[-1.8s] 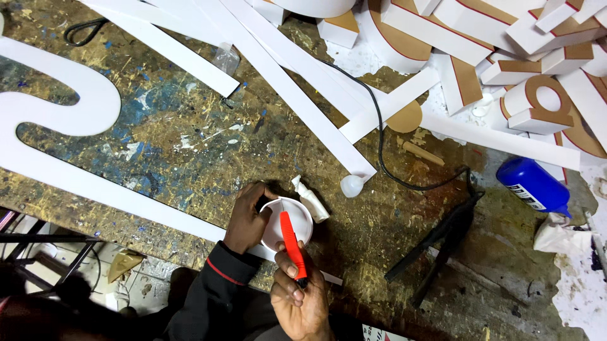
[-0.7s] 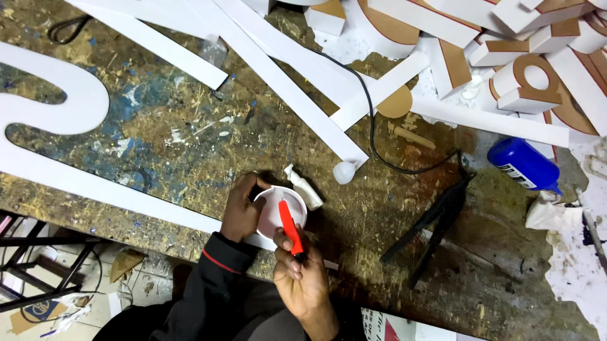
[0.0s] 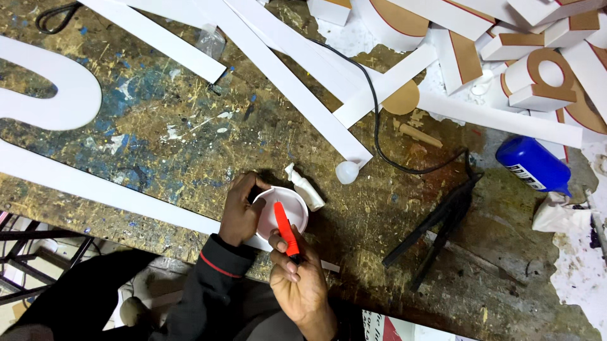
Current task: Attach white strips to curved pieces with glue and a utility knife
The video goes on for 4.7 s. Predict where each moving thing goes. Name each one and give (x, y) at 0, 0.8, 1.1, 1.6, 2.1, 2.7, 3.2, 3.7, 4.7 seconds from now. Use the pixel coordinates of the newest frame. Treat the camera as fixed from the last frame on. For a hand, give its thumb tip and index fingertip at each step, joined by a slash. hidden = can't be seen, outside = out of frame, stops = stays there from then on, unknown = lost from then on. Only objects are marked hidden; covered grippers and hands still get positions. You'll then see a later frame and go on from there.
red utility knife: (285, 228) (286, 218) (281, 220) (282, 224) (283, 227) (284, 226) (286, 228) (286, 234) (332, 238)
right hand: (295, 233)/(278, 236) (291, 230)/(283, 227) (288, 230)/(274, 225) (292, 231)/(272, 229) (292, 232)/(273, 231) (295, 230)/(276, 231) (296, 237)/(276, 233) (296, 238)/(277, 239) (339, 250)/(310, 247)

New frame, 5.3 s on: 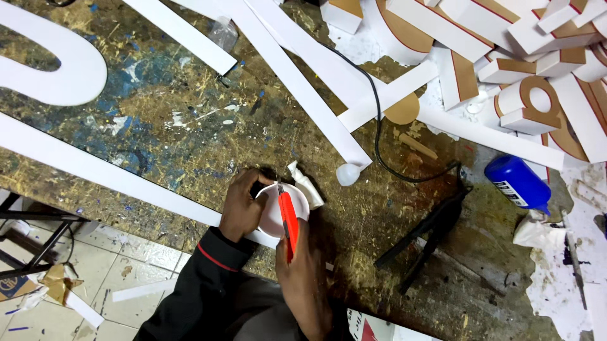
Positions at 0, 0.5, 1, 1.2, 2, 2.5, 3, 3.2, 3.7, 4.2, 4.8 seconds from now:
red utility knife: (289, 221) (287, 221) (287, 220) (287, 220) (284, 217) (284, 217) (283, 214) (284, 218) (342, 204) stops
left hand: (264, 198)/(269, 188) (264, 200)/(269, 188) (263, 199)/(268, 189) (263, 199)/(268, 188) (264, 198)/(266, 188) (263, 201)/(267, 188) (263, 196)/(266, 187) (257, 198)/(263, 185) (253, 199)/(266, 180) (273, 198)/(273, 197) (259, 176)/(249, 158)
right hand: (281, 242)/(294, 217) (281, 242)/(290, 222) (281, 243)/(290, 219) (281, 243)/(288, 223) (279, 243)/(288, 228) (281, 247)/(287, 226) (280, 240)/(288, 231) (281, 250)/(290, 227) (335, 221)/(345, 202) (292, 212)/(299, 205) (306, 219)/(305, 192)

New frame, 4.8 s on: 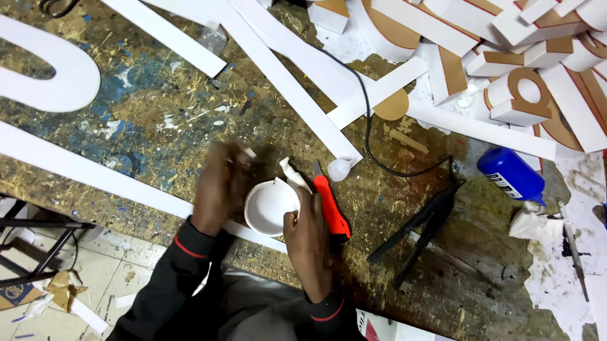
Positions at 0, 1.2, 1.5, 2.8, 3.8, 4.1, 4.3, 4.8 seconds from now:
round white cup-shaped piece: (271, 207) (273, 203) (273, 204) (276, 205) (278, 220) (275, 222) stops
small white strip offcut: (249, 152) (172, 140) stops
left hand: (247, 171)/(237, 154) (265, 185)/(279, 179) (267, 183)/(280, 180) (271, 184)/(274, 178) (260, 220)/(272, 208) (258, 226)/(267, 208) (260, 228)/(268, 204) (258, 219)/(271, 205)
right hand: (294, 212)/(293, 186) (282, 181)/(278, 178) (282, 180)/(280, 179) (277, 180)/(281, 188) (270, 223)/(276, 203) (273, 227)/(281, 210) (276, 229)/(282, 210) (280, 232)/(287, 213)

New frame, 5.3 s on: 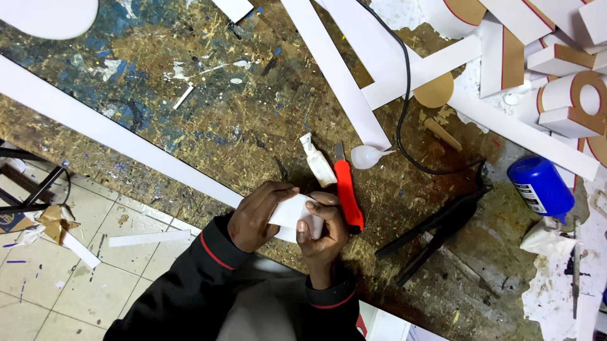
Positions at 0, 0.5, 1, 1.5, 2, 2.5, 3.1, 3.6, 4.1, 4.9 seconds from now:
round white cup-shaped piece: (295, 216) (297, 217) (297, 217) (299, 217) (301, 218) (301, 219) (305, 219) (298, 203) (291, 198) (292, 197)
small translucent glue bottle: (366, 156) (366, 156) (366, 156) (366, 156) (366, 156) (366, 156) (366, 156) (366, 156) (333, 214) (303, 210)
left hand: (280, 209)/(299, 190) (291, 212)/(302, 195) (297, 223)/(309, 193) (304, 225)/(310, 193) (308, 223)/(314, 193) (308, 223)/(322, 199) (306, 218)/(322, 201) (284, 176)/(300, 167) (276, 163)/(291, 165) (279, 161)/(294, 161)
right hand: (300, 222)/(305, 206) (315, 214)/(307, 209) (316, 214)/(309, 205) (316, 214)/(311, 206) (321, 213)/(314, 204) (318, 213)/(313, 206) (322, 210)/(329, 207) (376, 169)/(407, 166) (319, 217)/(330, 206) (291, 205)/(308, 204)

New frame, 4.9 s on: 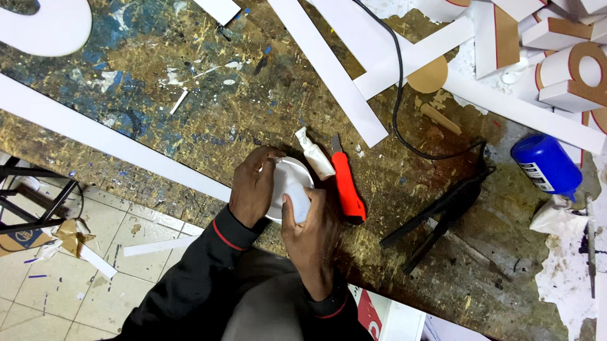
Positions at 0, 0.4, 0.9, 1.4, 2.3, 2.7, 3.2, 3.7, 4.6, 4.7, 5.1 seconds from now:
round white cup-shaped piece: (285, 189) (286, 189) (285, 189) (285, 189) (287, 189) (286, 188) (286, 189) (285, 186) (283, 209) (281, 211) (280, 216)
small translucent glue bottle: (297, 201) (296, 200) (320, 220) (370, 155) stops
small white spray bottle: (315, 155) (315, 155) (315, 155) (315, 155) (304, 218) (316, 179) (322, 162) (305, 147) stops
left hand: (270, 154)/(286, 153) (269, 155)/(286, 154) (268, 155)/(283, 159) (268, 153)/(283, 153) (274, 153)/(284, 156) (279, 152)/(287, 160) (278, 151)/(287, 157) (280, 147)/(285, 159) (278, 193)/(291, 181) (276, 202)/(290, 182) (283, 224)/(288, 194)
right hand: (284, 196)/(301, 195) (285, 195)/(301, 192) (305, 215)/(327, 205) (370, 166)/(402, 163) (304, 195)/(294, 222) (301, 172)/(310, 170) (326, 153)/(329, 149) (316, 181)/(325, 177) (304, 216)/(294, 197) (306, 221)/(294, 203) (304, 233)/(295, 211)

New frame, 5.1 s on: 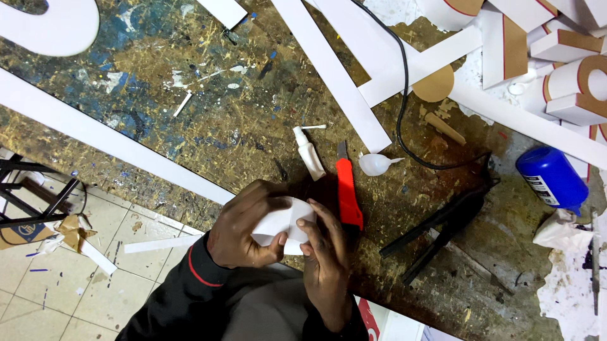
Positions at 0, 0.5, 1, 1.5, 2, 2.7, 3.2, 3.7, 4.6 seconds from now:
round white cup-shaped piece: (284, 225) (288, 243) (290, 246) (291, 245) (293, 245) (293, 243) (297, 242) (301, 237) (301, 225)
left hand: (286, 235)/(291, 203) (288, 264)/(290, 233) (288, 271)/(295, 235) (289, 268)/(295, 235) (290, 270)/(295, 236) (291, 267)/(298, 234) (298, 262)/(303, 234) (302, 254)/(300, 237) (300, 229)/(305, 221)
right hand: (307, 243)/(299, 221) (316, 263)/(297, 241) (321, 264)/(300, 245) (322, 259)/(303, 242) (309, 264)/(301, 245) (308, 266)/(301, 242) (312, 265)/(306, 239) (315, 252)/(306, 239) (315, 233)/(311, 229)

